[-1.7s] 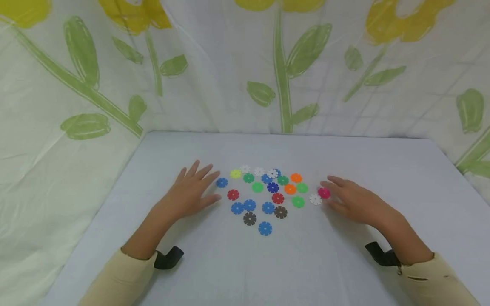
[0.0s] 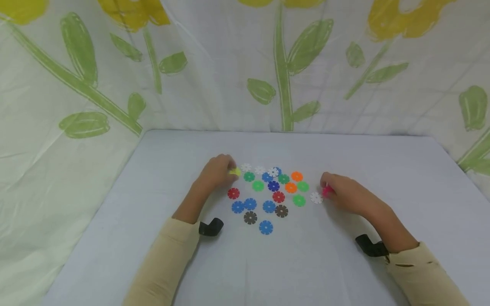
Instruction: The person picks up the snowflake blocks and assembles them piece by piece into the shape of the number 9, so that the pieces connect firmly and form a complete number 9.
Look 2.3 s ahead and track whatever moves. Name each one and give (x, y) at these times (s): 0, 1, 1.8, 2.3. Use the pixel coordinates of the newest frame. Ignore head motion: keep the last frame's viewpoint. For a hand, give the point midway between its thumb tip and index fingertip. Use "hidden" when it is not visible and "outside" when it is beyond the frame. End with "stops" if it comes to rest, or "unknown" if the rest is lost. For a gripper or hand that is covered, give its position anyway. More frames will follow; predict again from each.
yellow snowflake block: (236, 172) (240, 159) (263, 161) (266, 166)
pink snowflake block: (327, 191) (315, 180) (283, 158) (282, 164)
left hand: (232, 172) (239, 163) (264, 166) (266, 168)
right hand: (323, 193) (313, 180) (280, 158) (279, 164)

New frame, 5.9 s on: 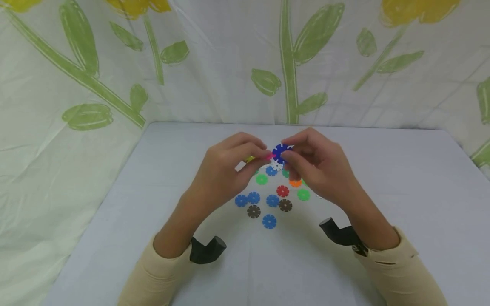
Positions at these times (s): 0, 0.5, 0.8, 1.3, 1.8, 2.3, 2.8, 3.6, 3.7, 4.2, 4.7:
yellow snowflake block: (250, 159) hidden hidden hidden (261, 181) (264, 185) (249, 171) (257, 171) (257, 171) (258, 172) (257, 179)
pink snowflake block: (270, 156) (272, 159) (273, 159) (273, 159) (274, 172) (270, 174) (252, 161) (260, 163) (260, 163) (261, 164) (261, 170)
dark blue snowflake block: (281, 153) (282, 156) (281, 157) (279, 156) (278, 158) (277, 159) (257, 144) (267, 151) (267, 151) (267, 152) (267, 156)
orange snowflake block: (296, 183) (296, 183) (296, 183) (296, 183) (296, 183) (296, 183) (296, 183) (295, 180) (294, 180) (293, 179) (286, 158)
left hand: (264, 161) (264, 162) (264, 161) (265, 160) (270, 159) (271, 161) (252, 145) (258, 150) (259, 149) (260, 149) (260, 155)
right hand: (280, 154) (281, 156) (282, 156) (278, 155) (276, 154) (282, 149) (285, 146) (292, 182) (292, 182) (291, 181) (285, 162)

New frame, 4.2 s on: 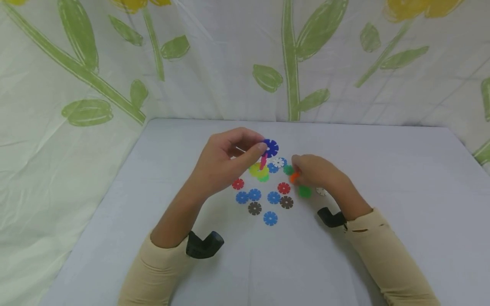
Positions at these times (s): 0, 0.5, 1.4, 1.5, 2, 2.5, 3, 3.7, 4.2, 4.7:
yellow snowflake block: (260, 169) (259, 177) (261, 191) (261, 192) (259, 194) (257, 196) (267, 191) hidden hidden hidden
pink snowflake block: (263, 162) (264, 167) (269, 177) (269, 177) (267, 179) (260, 188) (266, 186) (259, 174) hidden hidden
dark blue snowflake block: (269, 149) (270, 153) (276, 162) (277, 163) (275, 165) (266, 165) (264, 165) (263, 167) (261, 165) (259, 161)
orange snowflake block: (295, 177) (288, 155) (290, 156) (291, 157) (284, 162) (282, 162) (279, 160) (278, 166) (276, 161) (273, 157)
orange snowflake block: (302, 168) (302, 168) (302, 168) (302, 168) (302, 168) (302, 168) (302, 168) (302, 167) (300, 160) (299, 145)
left hand: (262, 146) (262, 152) (269, 164) (270, 164) (268, 167) (279, 167) (278, 165) (278, 170) (275, 164) (274, 159)
right hand: (292, 178) (287, 160) (289, 160) (290, 159) (286, 161) (279, 166) (290, 149) (300, 168) (296, 161) (291, 152)

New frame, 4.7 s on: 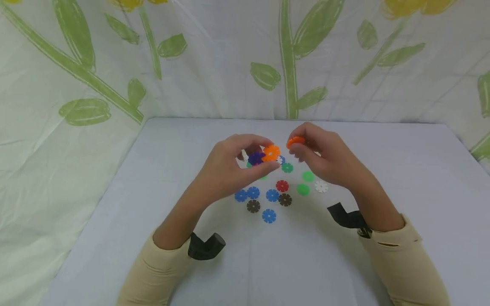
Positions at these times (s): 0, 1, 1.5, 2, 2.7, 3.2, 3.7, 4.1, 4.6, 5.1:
yellow snowflake block: hidden (246, 169) (251, 180) (256, 191) (263, 190) (263, 185) (276, 186) (269, 196) (261, 188) (259, 185)
pink snowflake block: hidden (254, 168) (256, 177) (259, 187) (261, 184) (263, 181) (270, 181) (264, 187) (257, 180) (255, 179)
dark blue snowflake block: (256, 158) (258, 161) (261, 167) (262, 169) (259, 171) (263, 173) (266, 175) (259, 175) (253, 171) (252, 171)
orange snowflake block: (270, 154) (274, 158) (277, 163) (279, 167) (279, 163) (270, 169) (270, 169) (263, 165) (256, 161) (255, 163)
orange snowflake block: (296, 142) (287, 153) (290, 156) (289, 159) (289, 159) (278, 159) (277, 158) (270, 152) (262, 147) (262, 149)
left hand: (271, 157) (275, 163) (277, 170) (278, 174) (280, 164) (270, 161) (270, 162) (264, 155) (259, 149) (258, 150)
right hand: (289, 149) (286, 157) (292, 155) (289, 160) (289, 163) (275, 162) (278, 153) (275, 173) (277, 187) (277, 188)

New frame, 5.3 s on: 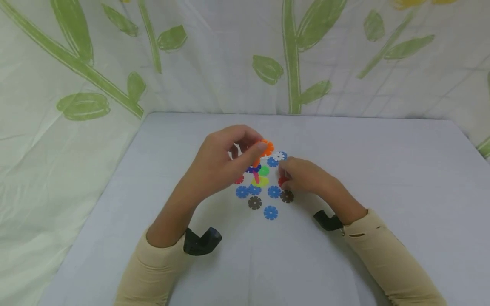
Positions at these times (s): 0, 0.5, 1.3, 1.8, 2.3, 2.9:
yellow snowflake block: (260, 182) (262, 191) (266, 220) (258, 222) (248, 218) (237, 214)
pink snowflake block: (256, 177) (259, 184) (260, 205) (255, 206) (247, 203) (233, 199)
dark blue snowflake block: (253, 168) (254, 173) (256, 189) (252, 190) (248, 188) (227, 181)
orange snowflake block: (256, 162) (258, 164) (261, 175) (258, 177) (256, 176) (233, 166)
orange snowflake block: (265, 148) (266, 151) (271, 161) (269, 163) (267, 164) (243, 149)
red snowflake block: (283, 181) (285, 161) (290, 155) (288, 157) (283, 158) (262, 141)
left hand: (261, 148) (260, 153) (264, 162) (265, 162) (265, 163) (239, 148)
right hand: (278, 184) (282, 163) (280, 163) (281, 160) (277, 165) (254, 158)

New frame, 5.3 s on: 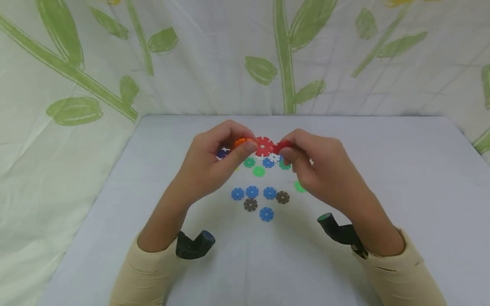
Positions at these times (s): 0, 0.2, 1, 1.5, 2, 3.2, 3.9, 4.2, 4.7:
yellow snowflake block: hidden hidden hidden (246, 178) (244, 180) (236, 182) (263, 198) (276, 213) (280, 219)
pink snowflake block: hidden hidden hidden hidden (237, 171) (230, 174) (253, 193) (265, 208) (269, 213)
dark blue snowflake block: (223, 153) (223, 153) (230, 156) (232, 156) (235, 162) hidden (243, 188) (251, 199) (256, 205)
orange snowflake block: hidden hidden hidden hidden hidden hidden (241, 179) (247, 189) (252, 195)
orange snowflake block: (244, 144) (244, 144) (247, 147) (245, 144) (232, 132) (227, 143) (240, 167) (242, 173) (246, 179)
red snowflake block: (263, 146) (263, 147) (268, 149) (261, 139) (249, 131) hidden hidden hidden (252, 168)
red snowflake block: (283, 148) (283, 147) (284, 147) (277, 136) (261, 121) (256, 139) (259, 146) (260, 147) (265, 152)
brown snowflake block: (283, 197) (283, 197) (283, 197) (283, 197) (283, 197) (281, 196) (274, 144) (273, 145) (276, 151)
left hand: (251, 145) (252, 146) (258, 147) (263, 141) (248, 127) (246, 138) (252, 146) (254, 148) (258, 152)
right hand: (279, 156) (279, 155) (282, 153) (268, 151) (263, 158) (278, 198) (274, 149) stops

